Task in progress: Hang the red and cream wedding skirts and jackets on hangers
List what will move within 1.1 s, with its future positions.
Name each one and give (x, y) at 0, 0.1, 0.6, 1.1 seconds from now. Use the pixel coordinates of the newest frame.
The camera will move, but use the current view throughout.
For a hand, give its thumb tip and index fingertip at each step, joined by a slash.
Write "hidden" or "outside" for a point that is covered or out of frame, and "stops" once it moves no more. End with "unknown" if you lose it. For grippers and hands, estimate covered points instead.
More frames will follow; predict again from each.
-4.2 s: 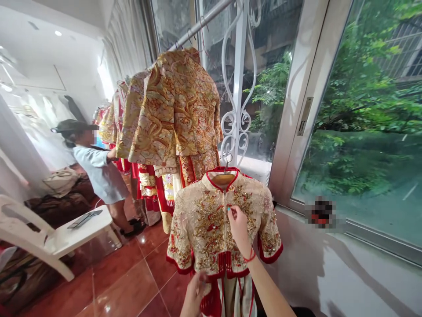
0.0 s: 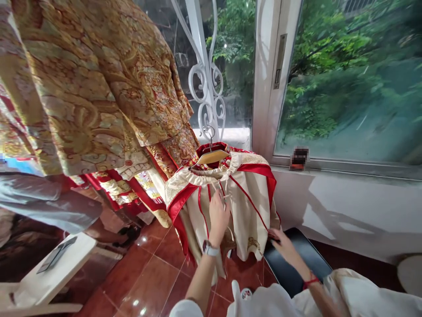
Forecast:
left hand: (224, 202)/(220, 187) (224, 216)/(221, 203) (224, 260)/(235, 248) (217, 181)/(221, 178)
right hand: (264, 232)/(261, 227) (246, 226)/(241, 220) (223, 183)/(221, 184) (222, 180)/(225, 185)

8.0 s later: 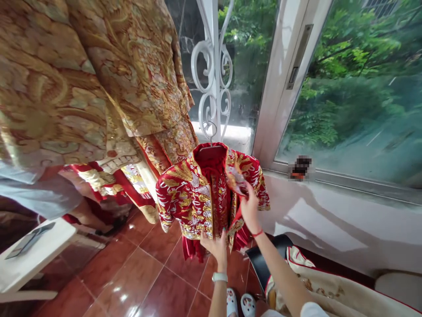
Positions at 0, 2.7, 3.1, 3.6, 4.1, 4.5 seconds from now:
red embroidered jacket: (208, 194) outside stops
red embroidered skirt: (198, 248) (217, 203) (210, 213) (210, 209) (218, 207) (212, 216)
left hand: (221, 228)/(210, 227) (219, 181)/(219, 175) (232, 244)/(233, 231) (234, 263)/(236, 244) (214, 219)/(218, 219) (185, 225)/(191, 223)

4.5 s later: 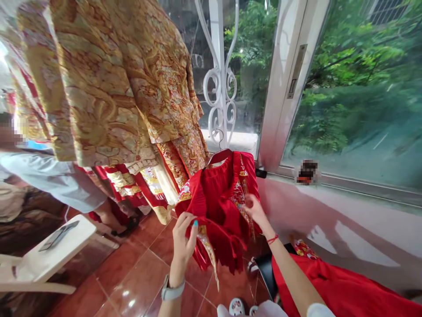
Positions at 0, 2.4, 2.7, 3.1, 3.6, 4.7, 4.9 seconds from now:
red embroidered skirt: (220, 211) (260, 241) (240, 236) (226, 219) (227, 208) (241, 205) (240, 203)
left hand: (197, 217)/(202, 216) (194, 237)/(194, 228) (174, 231)/(181, 218) unknown
right hand: (237, 205)/(242, 198) (299, 211)/(293, 208) (275, 194)/(278, 173) (257, 171)/(264, 151) (253, 165)/(250, 151) (277, 150)/(270, 148) (267, 142)/(260, 141)

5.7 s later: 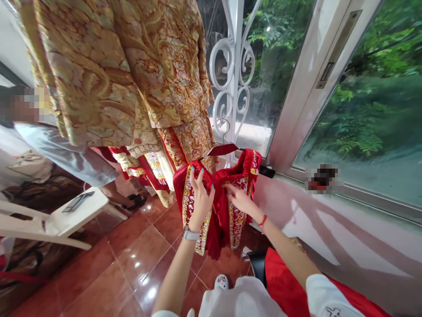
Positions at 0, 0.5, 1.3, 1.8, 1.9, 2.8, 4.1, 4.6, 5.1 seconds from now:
left hand: (211, 186)/(203, 170) (188, 249)/(188, 244) (228, 230)/(231, 224) (224, 235)/(227, 233) (224, 236)/(228, 233) (221, 230)/(226, 233) (219, 228)/(226, 227) (185, 155)/(189, 153) unknown
right hand: (230, 195)/(223, 188) (229, 216)/(228, 211) (234, 225)/(235, 224) (226, 230)/(223, 230) (226, 231)/(222, 232) (224, 225)/(221, 227) (224, 183)/(224, 188) (243, 156)/(244, 147) (259, 157)/(250, 156)

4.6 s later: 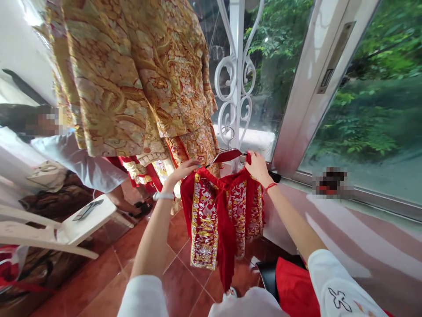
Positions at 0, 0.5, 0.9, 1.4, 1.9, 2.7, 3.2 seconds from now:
right hand: (247, 162)/(248, 153) (264, 162)/(255, 161) (264, 158)/(252, 154) (256, 174)/(255, 153) (267, 165)/(256, 152) (261, 165)/(249, 154) (252, 168)/(254, 155)

